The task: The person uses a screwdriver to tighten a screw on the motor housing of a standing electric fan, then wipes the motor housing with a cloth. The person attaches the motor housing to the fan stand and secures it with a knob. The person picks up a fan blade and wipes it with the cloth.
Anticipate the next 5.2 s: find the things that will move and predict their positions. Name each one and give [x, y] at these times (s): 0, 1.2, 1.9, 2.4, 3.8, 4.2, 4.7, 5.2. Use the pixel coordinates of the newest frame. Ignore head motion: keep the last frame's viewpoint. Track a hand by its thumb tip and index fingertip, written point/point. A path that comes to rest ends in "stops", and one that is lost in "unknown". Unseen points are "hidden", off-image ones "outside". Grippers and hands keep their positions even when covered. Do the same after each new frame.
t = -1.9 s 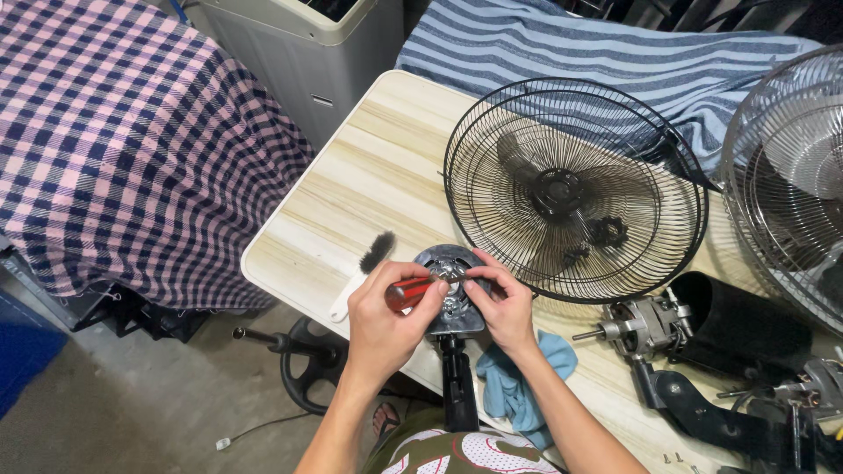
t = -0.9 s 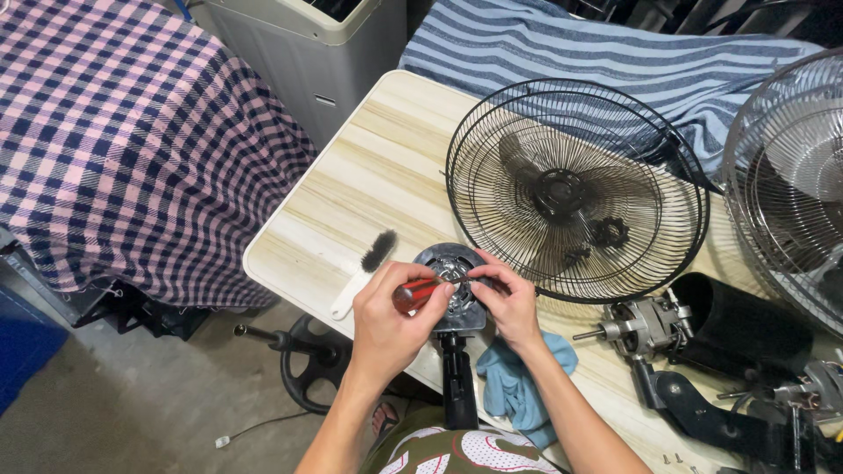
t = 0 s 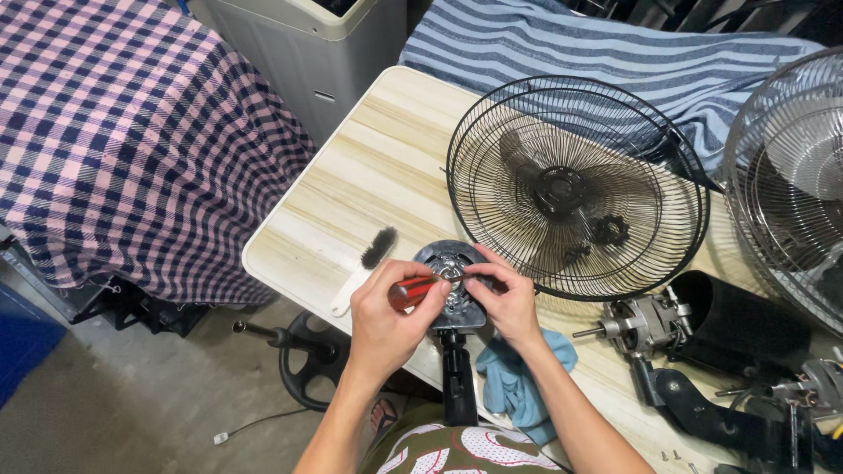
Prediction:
red-handled screwdriver: [415, 288] [421, 297] [418, 292] [430, 278] [470, 224] [487, 233] [487, 221] [487, 226]
left hand: [444, 285]/[430, 273] [450, 292]/[430, 279] [448, 285]/[429, 276] [459, 269]/[433, 264] [478, 233]/[481, 194] [495, 241]/[496, 208] [495, 228]/[495, 205] [497, 230]/[494, 205]
right hand: [469, 285]/[467, 272] [470, 287]/[469, 274] [470, 286]/[469, 273] [468, 285]/[469, 274] [474, 288]/[472, 260] [477, 279]/[471, 260] [479, 275]/[469, 264] [479, 272]/[469, 265]

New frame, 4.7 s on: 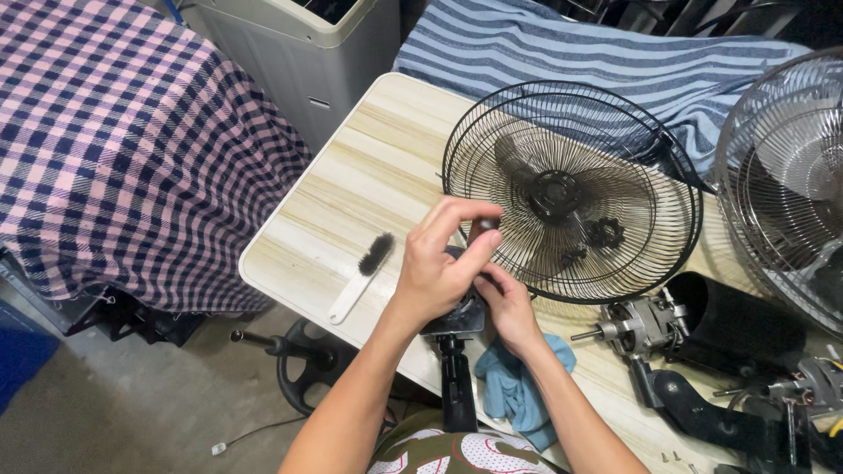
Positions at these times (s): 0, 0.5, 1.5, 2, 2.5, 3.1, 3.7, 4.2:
red-handled screwdriver: [485, 228] [485, 233] [475, 249] [473, 231] [489, 230] [482, 237] [480, 261] hidden
left hand: [493, 234]/[493, 212] [495, 236]/[491, 212] [480, 224]/[488, 223] [518, 228]/[492, 222] [507, 230]/[508, 213] [502, 239]/[501, 220] [480, 225]/[495, 245] [497, 264]/[493, 251]
right hand: [477, 280]/[467, 270] [477, 277]/[467, 271] [475, 279]/[470, 267] [480, 280]/[476, 270] [480, 280]/[477, 271] [478, 279]/[472, 268] [488, 273]/[482, 263] [492, 276]/[489, 260]

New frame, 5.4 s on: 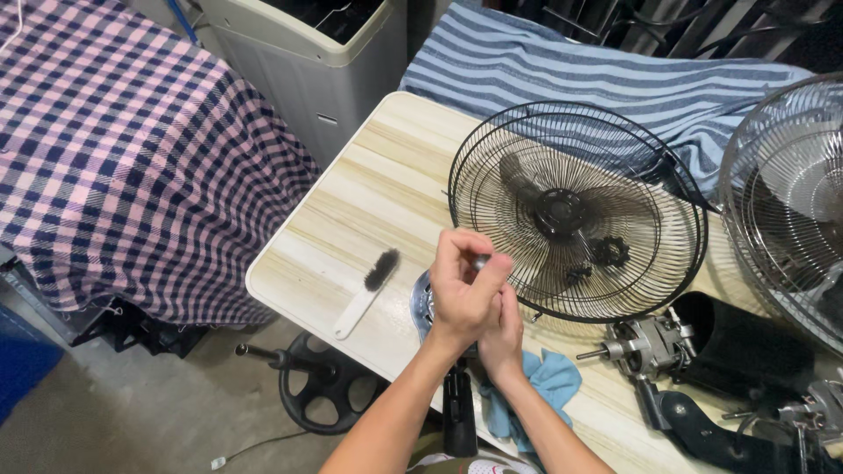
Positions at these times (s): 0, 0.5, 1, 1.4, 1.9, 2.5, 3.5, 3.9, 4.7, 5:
red-handled screwdriver: [479, 265] [484, 258] [489, 252] [487, 252] [493, 265] [501, 281] [354, 272] stops
black fan motor housing: [445, 323] [447, 322] [445, 321] [440, 316] [440, 311] [434, 310] [446, 316] [447, 315] [455, 322] [449, 332]
light blue cloth: [529, 396] [529, 396] [529, 396] [529, 396] [529, 396] [529, 396] [529, 396] [529, 396] [515, 367] [485, 324]
left hand: [495, 247]/[487, 243] [501, 249]/[502, 250] [477, 239]/[491, 237] [479, 241]/[478, 240] [492, 242]/[496, 252] [537, 279]/[509, 274] [341, 298]/[343, 281] [390, 307]/[377, 282] [440, 324]/[415, 290] [437, 338]/[414, 303]
right hand: [485, 294]/[483, 281] [493, 286]/[489, 277] [494, 288]/[492, 275] [492, 292]/[491, 276] [479, 303]/[480, 296] [472, 305]/[475, 295] [482, 294]/[478, 276] [488, 296]/[484, 280] [532, 336]/[540, 317] [492, 292]/[491, 287]

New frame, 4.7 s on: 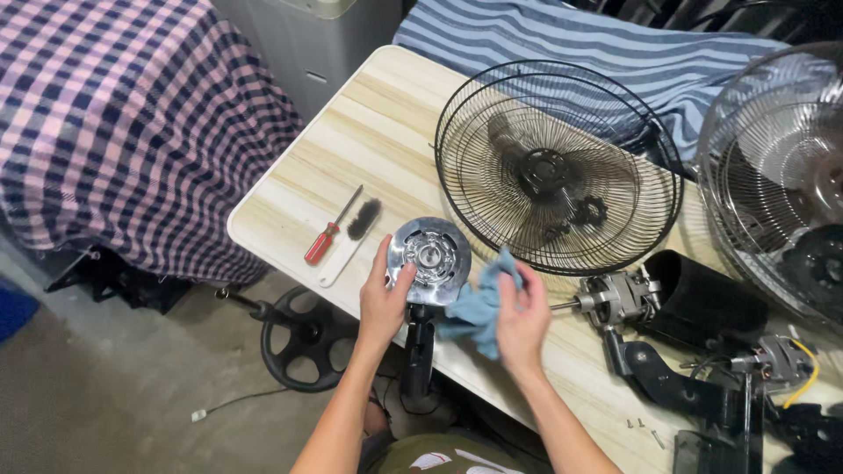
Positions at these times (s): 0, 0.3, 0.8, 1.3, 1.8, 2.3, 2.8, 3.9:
black fan motor housing: [428, 266] [421, 275] [411, 291] [402, 295] [398, 309] [407, 312] [409, 306] [410, 290]
light blue cloth: [482, 307] [456, 267] [432, 275] [430, 286] [352, 269] [393, 270] [387, 276] [348, 269]
left hand: [413, 267]/[391, 236] [409, 279]/[389, 248] [397, 291]/[375, 256] [379, 291]/[371, 264] [377, 286]/[350, 258] [373, 282]/[365, 284] [362, 281]/[356, 284] [367, 298]/[373, 295]
right hand: [501, 284]/[510, 268] [466, 242]/[465, 239] [416, 251]/[425, 239] [440, 254]/[437, 245] [370, 269]/[370, 222] [427, 267]/[445, 221] [453, 253]/[448, 227] [438, 236]/[451, 244]

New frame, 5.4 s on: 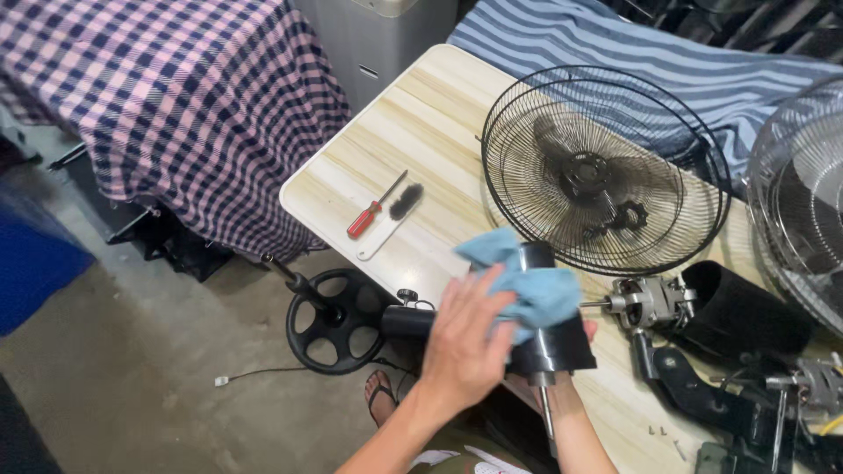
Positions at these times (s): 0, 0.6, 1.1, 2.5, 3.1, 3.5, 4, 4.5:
black fan motor housing: [537, 323] [557, 343] [520, 351] [333, 389] [449, 401] [430, 440] [433, 440] [413, 447]
light blue cloth: [524, 284] [442, 343] [425, 392] [284, 373] [378, 377] [379, 414] [391, 399] [381, 389]
left hand: [502, 325]/[500, 298] [430, 379]/[441, 336] [435, 406]/[435, 374] [277, 372]/[322, 334] [407, 426]/[407, 380] [405, 377]/[427, 375] [440, 437]/[431, 419] [399, 389]/[395, 371]
right hand: [585, 304]/[538, 277] [562, 346]/[541, 279] [529, 365]/[508, 298] [352, 373]/[359, 322] [480, 361]/[461, 344] [485, 365]/[449, 352] [463, 361]/[438, 360] [447, 368]/[421, 363]

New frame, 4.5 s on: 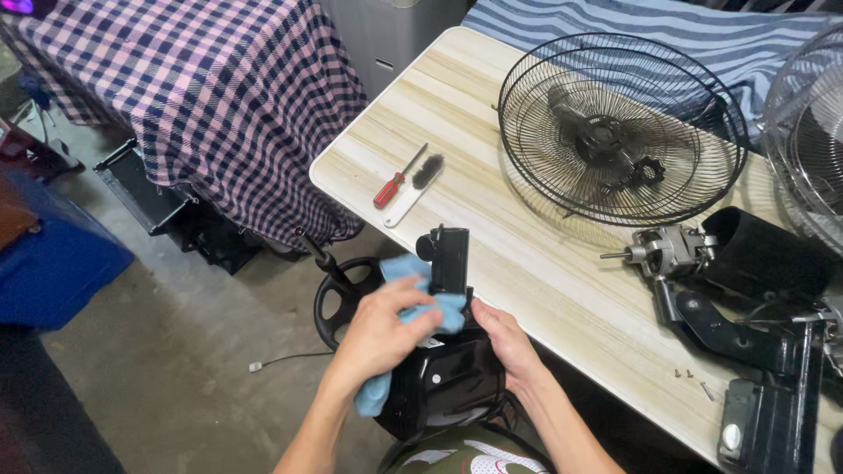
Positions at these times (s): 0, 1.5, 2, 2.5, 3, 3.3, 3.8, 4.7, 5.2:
black fan motor housing: [445, 377] [442, 402] [454, 393] [538, 369] [490, 308] [473, 301] [437, 286] [323, 207] [379, 182]
light blue cloth: [416, 305] [384, 328] [440, 328] [472, 242] [485, 230] stops
left hand: [433, 311]/[428, 298] [375, 304]/[372, 293] [442, 325]/[445, 312] [468, 263]/[440, 234] [460, 288]/[432, 252] [414, 263]/[439, 259] [362, 243]/[406, 245] [263, 220]/[282, 206] [323, 252]/[310, 243]
right hand: [476, 302]/[451, 302] [465, 341]/[428, 323] [484, 329]/[459, 336] [568, 317]/[549, 332] [556, 288]/[521, 301] [553, 313]/[549, 258] [482, 324]/[478, 293] [322, 281]/[340, 268] [359, 254]/[369, 252]

